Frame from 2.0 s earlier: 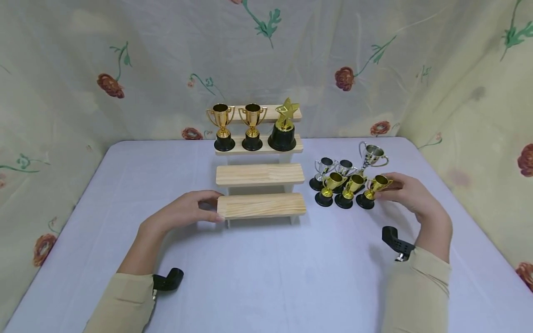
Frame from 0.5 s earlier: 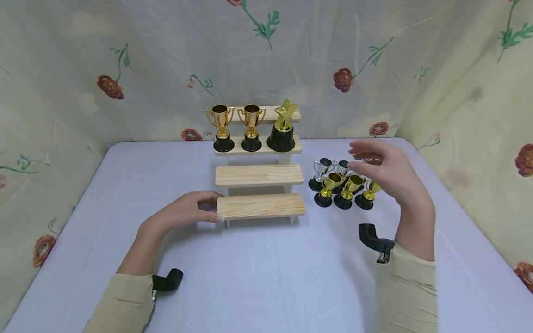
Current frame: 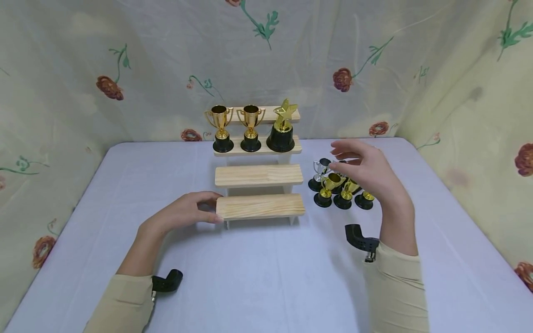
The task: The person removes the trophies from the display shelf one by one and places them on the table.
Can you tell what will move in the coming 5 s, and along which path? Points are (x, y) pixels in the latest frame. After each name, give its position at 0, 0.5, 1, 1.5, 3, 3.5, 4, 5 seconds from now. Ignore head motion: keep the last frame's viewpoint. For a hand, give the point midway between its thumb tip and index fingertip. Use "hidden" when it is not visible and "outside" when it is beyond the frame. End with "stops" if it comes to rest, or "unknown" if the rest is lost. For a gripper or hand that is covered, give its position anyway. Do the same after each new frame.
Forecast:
gold star trophy with black base: (281, 129) (281, 129) (281, 129) (281, 129) (282, 129) (282, 129) (288, 131) (316, 149)
right hand: (336, 155) (320, 151) (312, 149) (305, 144) (293, 134) (288, 135) (295, 135) (321, 153)

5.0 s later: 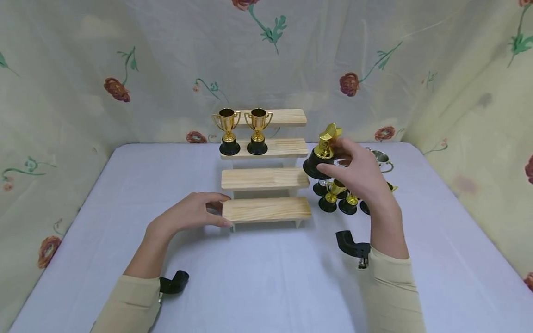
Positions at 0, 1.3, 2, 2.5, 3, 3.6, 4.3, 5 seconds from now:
gold star trophy with black base: (323, 153) (329, 187) (329, 198) (327, 208) (323, 210) (322, 213) stops
right hand: (327, 156) (334, 190) (334, 201) (335, 210) (333, 212) (331, 214) (330, 215) (330, 201)

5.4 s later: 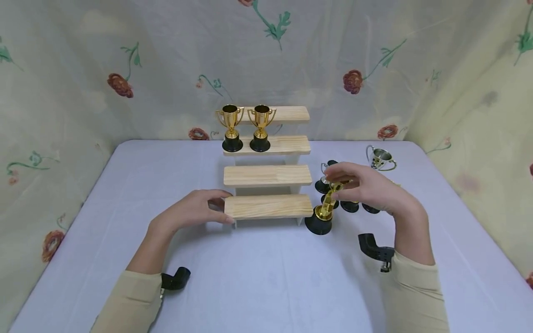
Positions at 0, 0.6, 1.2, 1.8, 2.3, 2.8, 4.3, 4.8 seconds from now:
right hand: (332, 184) (320, 170) (311, 151) (301, 141) (297, 131) (287, 121) (269, 119) (278, 124)

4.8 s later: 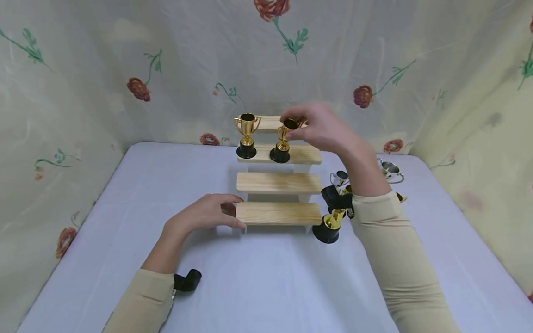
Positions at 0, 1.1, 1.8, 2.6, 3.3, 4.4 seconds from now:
gold cup trophy with black base: (284, 141) (335, 166) (365, 187) (361, 208) (357, 218) (356, 219)
right hand: (292, 133) (344, 159) (372, 179) (367, 198) (363, 207) (362, 209)

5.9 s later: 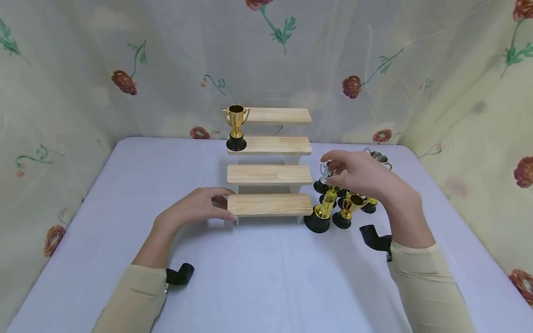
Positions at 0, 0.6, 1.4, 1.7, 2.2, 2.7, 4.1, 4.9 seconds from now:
gold cup trophy with black base: (236, 128) (236, 128) (236, 128) (236, 128) (236, 128) (236, 128) (240, 130) (258, 135)
right hand: (329, 172) (306, 166) (276, 142) (270, 132) (261, 116) (253, 116) (249, 120) (267, 124)

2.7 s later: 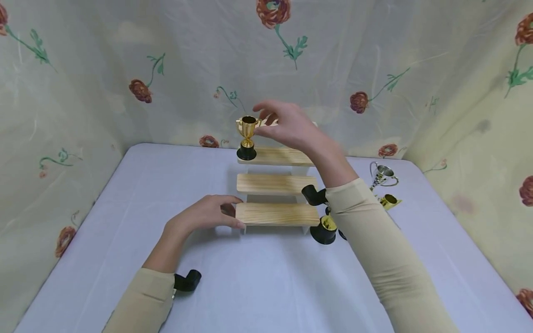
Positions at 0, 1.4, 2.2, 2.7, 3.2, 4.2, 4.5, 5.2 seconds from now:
gold cup trophy with black base: (247, 138) (252, 139) (269, 144) (283, 150) (297, 162) (328, 179) (342, 179) (368, 188)
right hand: (265, 126) (260, 130) (278, 135) (290, 141) (303, 150) (335, 165) (350, 164) (373, 172)

